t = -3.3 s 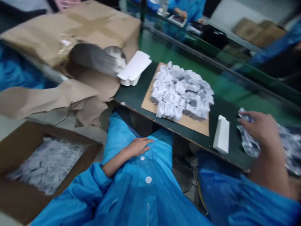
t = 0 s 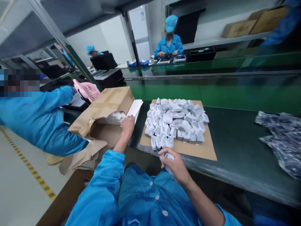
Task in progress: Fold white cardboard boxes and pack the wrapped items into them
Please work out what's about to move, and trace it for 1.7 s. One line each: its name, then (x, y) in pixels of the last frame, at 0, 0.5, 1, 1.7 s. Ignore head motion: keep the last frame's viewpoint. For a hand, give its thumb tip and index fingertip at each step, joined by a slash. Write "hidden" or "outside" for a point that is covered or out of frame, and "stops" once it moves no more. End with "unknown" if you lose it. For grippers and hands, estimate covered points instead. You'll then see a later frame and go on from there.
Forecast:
flat white cardboard box blank: (134, 110) (169, 153) (153, 135) (170, 157)
small white wrapped item: (169, 159) (172, 136) (175, 117) hidden
left hand: (135, 118)/(131, 117) (162, 159)/(154, 138) (135, 130)/(137, 130) (152, 149)/(156, 148)
right hand: (160, 156)/(160, 155) (169, 151)/(169, 148) (168, 120)/(170, 118) (158, 160)/(160, 144)

